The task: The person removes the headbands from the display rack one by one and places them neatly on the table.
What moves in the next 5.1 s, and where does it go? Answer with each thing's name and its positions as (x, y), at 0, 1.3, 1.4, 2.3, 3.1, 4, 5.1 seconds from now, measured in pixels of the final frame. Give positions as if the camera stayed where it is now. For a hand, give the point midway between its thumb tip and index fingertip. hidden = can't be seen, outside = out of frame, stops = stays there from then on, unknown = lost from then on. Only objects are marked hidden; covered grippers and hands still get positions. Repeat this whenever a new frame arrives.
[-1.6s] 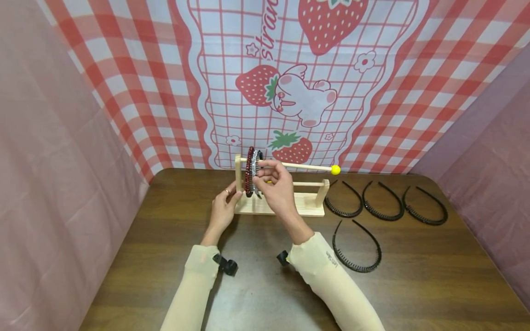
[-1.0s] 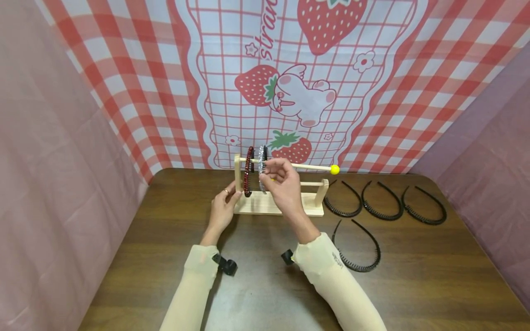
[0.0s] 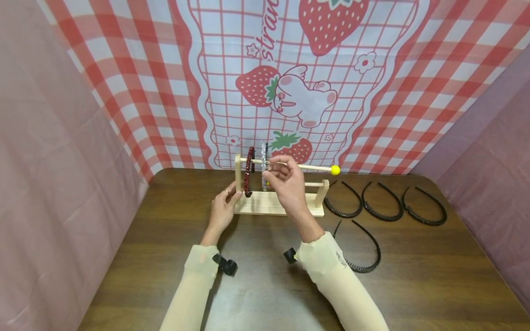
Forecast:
silver rhinestone headband: (265, 163) (276, 155) (278, 155) (298, 157) (318, 156) (338, 157) (361, 162)
right hand: (271, 167) (284, 163) (287, 162) (306, 164) (326, 162) (346, 161) (364, 164)

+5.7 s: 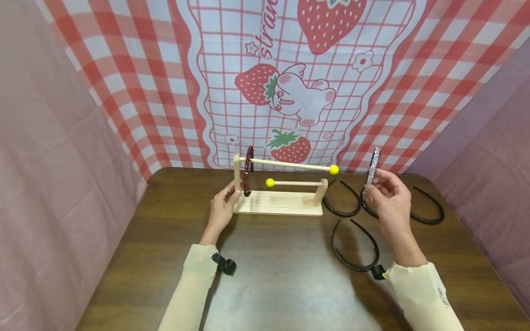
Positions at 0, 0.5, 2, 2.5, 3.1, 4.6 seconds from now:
silver rhinestone headband: (373, 169) (380, 179) (361, 203) (372, 221) (393, 240) (401, 248)
right hand: (372, 179) (379, 189) (381, 222) (393, 239) (416, 257) (419, 263)

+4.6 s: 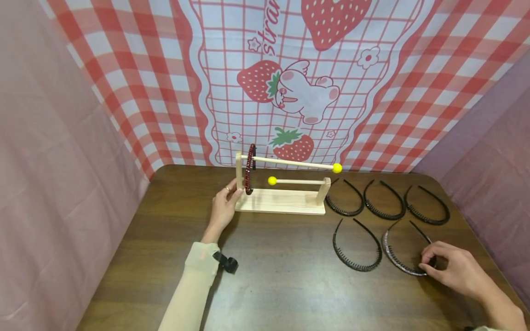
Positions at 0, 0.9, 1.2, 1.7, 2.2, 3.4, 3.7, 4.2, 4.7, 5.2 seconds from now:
right hand: (425, 265) (423, 265) (424, 252) (425, 245) (426, 240) (401, 224) (391, 218) (375, 211) (360, 206) (333, 200)

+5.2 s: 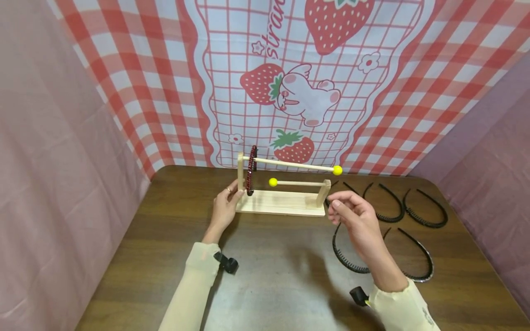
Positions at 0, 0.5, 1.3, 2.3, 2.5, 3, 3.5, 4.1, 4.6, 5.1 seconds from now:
right hand: (334, 200) (321, 192) (297, 184) (282, 177) (278, 175) (269, 172) (263, 172) (256, 169) stops

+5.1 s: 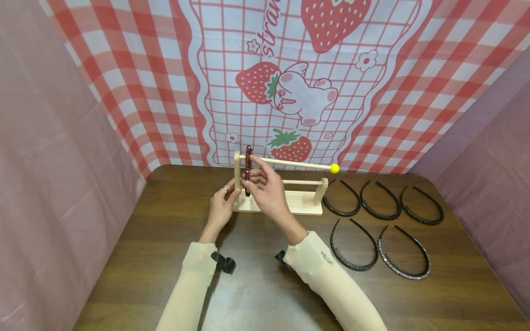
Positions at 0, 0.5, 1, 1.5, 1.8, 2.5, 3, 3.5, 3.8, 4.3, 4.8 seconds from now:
red rhinestone headband: (248, 169) (250, 169) (254, 167) (259, 165) (265, 162) (278, 159) (291, 159) (303, 159) (309, 160) (319, 160) (332, 161)
right hand: (251, 169) (254, 168) (261, 164) (269, 162) (276, 159) (291, 157) (305, 155) (317, 157) (324, 158) (336, 157) (348, 157)

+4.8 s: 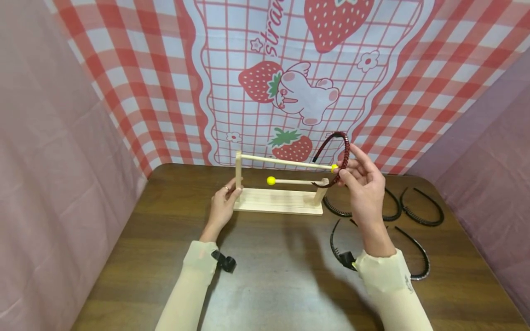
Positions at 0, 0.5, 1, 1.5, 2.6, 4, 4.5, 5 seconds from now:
red rhinestone headband: (333, 160) (343, 160) (356, 162) (371, 165) (390, 178) (433, 195) (437, 208) (446, 226)
right hand: (349, 157) (361, 158) (375, 160) (385, 166) (401, 187) (444, 214) (456, 228) (468, 248)

